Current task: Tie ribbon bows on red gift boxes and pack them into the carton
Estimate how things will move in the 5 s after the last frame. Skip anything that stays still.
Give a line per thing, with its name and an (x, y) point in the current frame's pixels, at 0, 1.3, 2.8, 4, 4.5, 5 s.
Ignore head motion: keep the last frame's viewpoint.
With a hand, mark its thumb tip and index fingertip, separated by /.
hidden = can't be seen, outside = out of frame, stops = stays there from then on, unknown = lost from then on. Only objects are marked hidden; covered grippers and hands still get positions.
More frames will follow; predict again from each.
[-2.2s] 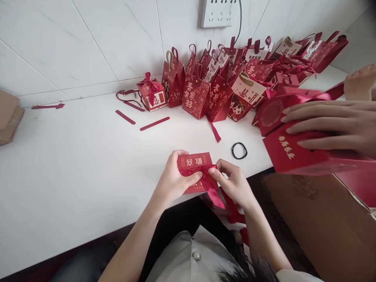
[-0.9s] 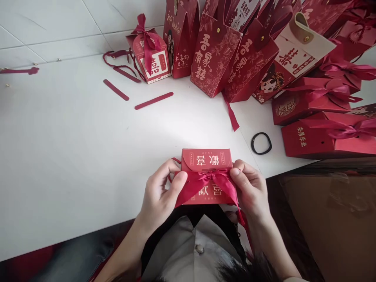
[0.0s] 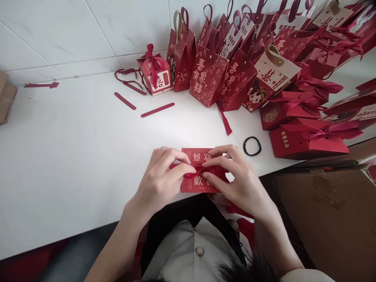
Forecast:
red gift box with gold characters and ribbon bow: (199, 170) (201, 175) (201, 169) (204, 171) (204, 172) (207, 173)
left hand: (182, 167)/(195, 174) (184, 173)/(184, 181) (191, 172)/(202, 168) (187, 178)/(212, 177) (191, 172)/(212, 162) (199, 165)/(216, 162)
right hand: (207, 172)/(202, 167) (191, 155)/(185, 161) (222, 191)/(224, 195) (241, 143)/(239, 145) (224, 179)/(229, 185) (220, 166)/(227, 174)

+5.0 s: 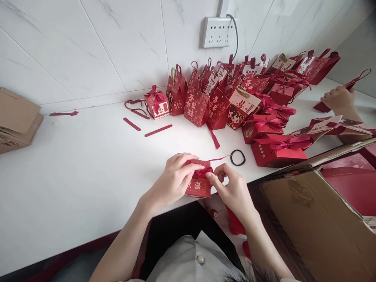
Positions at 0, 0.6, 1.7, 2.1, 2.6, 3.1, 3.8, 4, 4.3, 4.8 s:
red gift box with gold characters and ribbon bow: (198, 179) (197, 179) (198, 179) (193, 179) (191, 179) (191, 179) (193, 180) (193, 180) (192, 175) (187, 174)
left hand: (191, 171)/(204, 169) (195, 171)/(204, 171) (197, 174)/(203, 169) (180, 167)/(184, 156) (180, 174)/(168, 189) (180, 173)/(169, 184) (176, 181)/(168, 178) (192, 197)/(166, 180) (180, 170)/(161, 151) (186, 175)/(171, 157)
right hand: (207, 172)/(215, 180) (204, 174)/(213, 186) (206, 178)/(216, 189) (206, 176)/(216, 187) (206, 177)/(217, 187) (207, 176)/(216, 186) (221, 186)/(222, 182) (216, 174)/(214, 154) (207, 194)/(205, 173) (193, 190)/(197, 165)

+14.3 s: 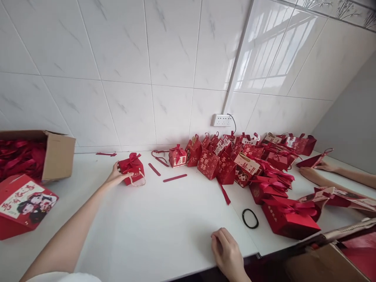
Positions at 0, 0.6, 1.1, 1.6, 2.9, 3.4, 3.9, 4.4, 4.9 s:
red gift box with ribbon bow and gold rope handle: (132, 170) (220, 204) (229, 196) (230, 195) (233, 194) stops
left hand: (135, 173)/(121, 159) (213, 217)/(214, 182) (225, 206)/(220, 179) (227, 195)/(219, 176) (224, 190)/(231, 183) (231, 191)/(237, 195) (237, 192)/(236, 193) (235, 192)/(235, 192) (235, 195)/(233, 181)
right hand: (215, 237)/(213, 245) (241, 207)/(241, 192) (238, 190)/(237, 193) (244, 196)/(243, 201) (246, 201)/(248, 205) (245, 189)/(247, 192) (247, 195)/(247, 202) (241, 210)/(243, 223) (241, 217)/(244, 229)

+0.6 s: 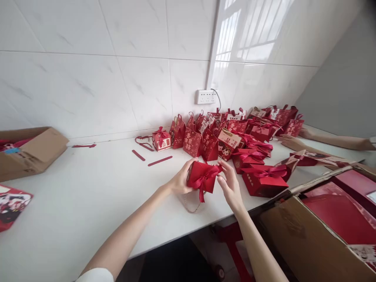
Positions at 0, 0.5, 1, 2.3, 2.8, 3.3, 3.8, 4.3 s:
red gift box with ribbon bow and gold rope handle: (202, 177) (213, 170) (213, 168) (216, 167) stops
left hand: (197, 189)/(197, 158) (210, 179)/(204, 155) (210, 169)/(203, 152) (208, 164)/(214, 158) (214, 165)/(220, 168) (220, 165)/(219, 166) (218, 165)/(218, 165) (218, 168)/(216, 155)
right hand: (221, 177)/(222, 165) (220, 162)/(219, 166) (225, 168)/(225, 172) (228, 171)/(229, 175) (227, 161)/(229, 163) (228, 166)/(229, 172) (223, 180)/(225, 191) (223, 185)/(225, 195)

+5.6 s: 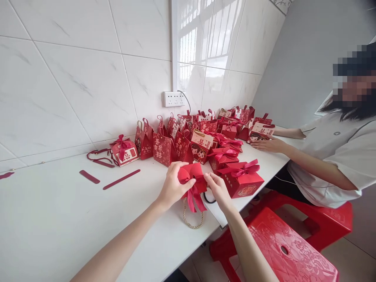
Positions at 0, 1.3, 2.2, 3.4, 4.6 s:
red gift box with ribbon bow and gold rope handle: (192, 179) (193, 182) (196, 184) (197, 185) (200, 188)
left hand: (193, 178)/(188, 165) (180, 174)/(177, 183) (187, 179)/(185, 171) (200, 185)/(188, 171) (184, 177)/(186, 185)
right hand: (205, 173)/(207, 184) (210, 177)/(211, 183) (182, 203)/(180, 217) (189, 219)/(197, 232) (215, 183)/(215, 192)

